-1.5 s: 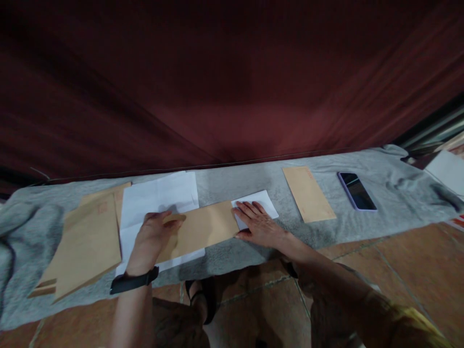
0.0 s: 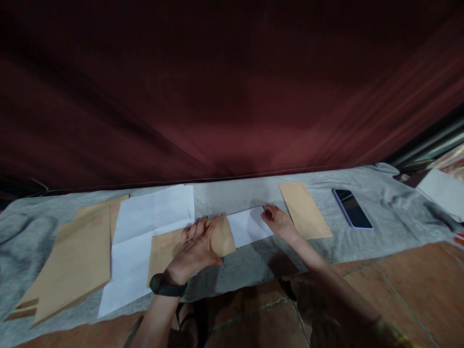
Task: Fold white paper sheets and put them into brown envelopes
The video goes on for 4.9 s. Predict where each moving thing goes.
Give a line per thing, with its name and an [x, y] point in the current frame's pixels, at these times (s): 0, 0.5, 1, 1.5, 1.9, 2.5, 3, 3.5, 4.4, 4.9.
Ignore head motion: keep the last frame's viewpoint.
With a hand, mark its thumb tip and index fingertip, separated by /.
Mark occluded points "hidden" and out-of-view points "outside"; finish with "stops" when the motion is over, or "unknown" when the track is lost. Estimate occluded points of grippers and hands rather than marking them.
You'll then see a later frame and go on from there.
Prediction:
folded white paper sheet: [249, 226] [249, 228] [248, 227] [248, 226] [248, 226] [247, 226] [246, 226] [243, 229] [241, 229] [239, 231]
right hand: [264, 216]/[263, 210] [263, 215]/[262, 214] [263, 215]/[262, 215] [262, 215]/[259, 212] [260, 216]/[256, 213] [259, 217]/[255, 214] [258, 219]/[253, 217] [254, 222]/[248, 220] [252, 225]/[245, 225] [247, 229]/[239, 228]

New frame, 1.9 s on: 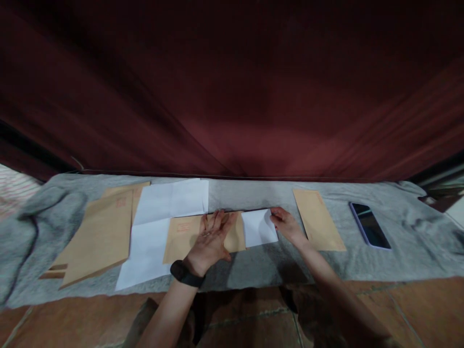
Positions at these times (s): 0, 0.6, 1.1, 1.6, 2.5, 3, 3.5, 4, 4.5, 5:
folded white paper sheet: [258, 227] [257, 227] [256, 227] [253, 229] [251, 229] [249, 230] stops
right hand: [271, 218]/[268, 215] [271, 219]/[266, 216] [269, 221]/[264, 219] [264, 224]/[258, 221] [263, 226]/[255, 225] [258, 230]/[249, 228] [257, 231]/[249, 227] [254, 233]/[246, 228] [251, 234]/[243, 231] [249, 230]/[246, 237]

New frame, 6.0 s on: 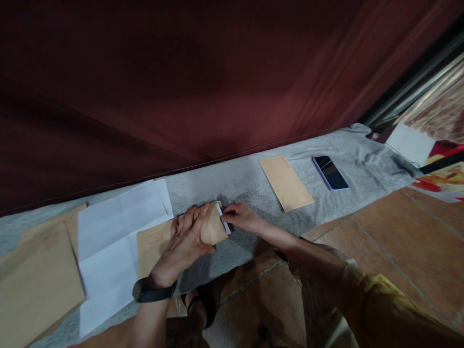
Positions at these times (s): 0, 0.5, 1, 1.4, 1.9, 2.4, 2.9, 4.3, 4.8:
brown envelope: [182, 243] [184, 239] [184, 239] [185, 239] [187, 239] [189, 238] [190, 237] [202, 187] [212, 205]
left hand: [209, 244]/[208, 205] [210, 239]/[205, 201] [211, 238]/[206, 202] [212, 239]/[207, 202] [214, 240]/[210, 202] [213, 243]/[216, 208] [213, 244]/[222, 219] [184, 209]/[161, 190] [219, 224]/[209, 207]
right hand: [223, 219]/[221, 220] [223, 217]/[222, 217] [224, 218]/[222, 215] [225, 219]/[224, 218] [222, 221]/[221, 220] [226, 224]/[228, 228] [230, 206]/[226, 206] [237, 202]/[239, 197] [241, 218]/[244, 215]

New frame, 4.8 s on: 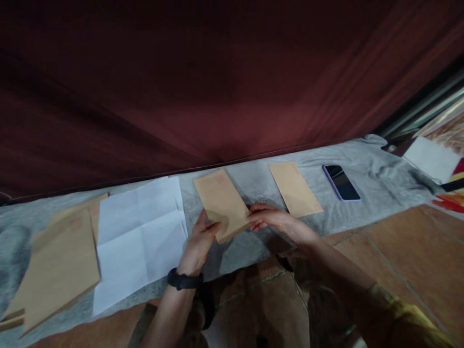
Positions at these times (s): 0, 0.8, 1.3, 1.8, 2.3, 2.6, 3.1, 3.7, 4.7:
left hand: [227, 223]/[218, 206] [224, 226]/[212, 209] [220, 229]/[208, 209] [213, 230]/[209, 215] [218, 234]/[218, 233] [228, 246]/[229, 237] [220, 240]/[221, 244] [216, 237]/[218, 240] [216, 236]/[214, 240]
right hand: [249, 219]/[251, 217] [240, 225]/[230, 215] [244, 237]/[233, 220] [245, 240]/[238, 235] [248, 237]/[240, 234] [248, 236]/[239, 233] [247, 234]/[242, 234] [245, 230]/[244, 231] [247, 227]/[244, 228]

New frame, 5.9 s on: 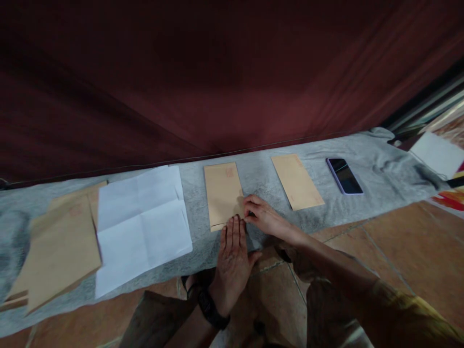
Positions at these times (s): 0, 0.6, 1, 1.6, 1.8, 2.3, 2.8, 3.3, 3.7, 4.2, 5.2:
brown envelope: [224, 195] [224, 195] [225, 194] [225, 194] [225, 194] [225, 195] [225, 194] [230, 192] [244, 165] [256, 161] [295, 176]
left hand: [257, 248]/[243, 222] [252, 249]/[234, 223] [243, 250]/[234, 226] [241, 250]/[222, 227] [242, 253]/[219, 229] [217, 231]/[210, 218] [222, 224]/[216, 222] [235, 218]/[230, 219] [235, 207]/[236, 209] [249, 214]/[247, 210] [249, 225]/[251, 217]
right hand: [247, 217]/[244, 219] [247, 214]/[243, 217] [231, 253]/[220, 229] [238, 258]/[232, 228] [242, 254]/[237, 226] [244, 253]/[240, 224] [238, 242]/[234, 221] [245, 219]/[234, 203] [266, 185]/[260, 185] [264, 185]/[267, 187] [301, 194]/[305, 200]

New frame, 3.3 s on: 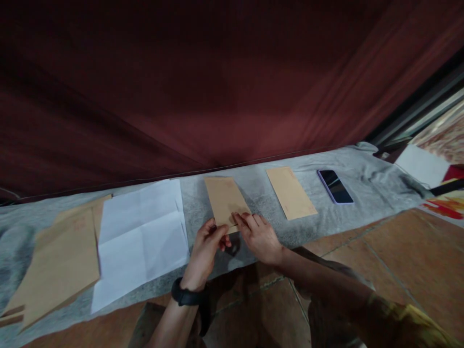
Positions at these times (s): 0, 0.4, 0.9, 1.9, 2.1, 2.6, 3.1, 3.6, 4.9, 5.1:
brown envelope: [228, 203] [241, 178] [252, 174] [288, 187] [290, 188] [294, 189] stops
left hand: [232, 227]/[228, 229] [232, 216]/[234, 218] [245, 223]/[243, 219] [246, 235]/[248, 228] [246, 237]/[249, 228] [247, 241]/[249, 229] [247, 242]/[250, 228] [243, 240]/[247, 228] [151, 242]/[140, 231] [152, 243]/[142, 231]
right hand: [243, 229]/[232, 213] [261, 196]/[256, 196] [259, 195]/[262, 197] [295, 204]/[299, 210] [297, 206]/[302, 211] [303, 209]/[308, 211] [306, 224]/[304, 218] [265, 225]/[263, 222] [188, 260]/[186, 254] [188, 261]/[187, 253]

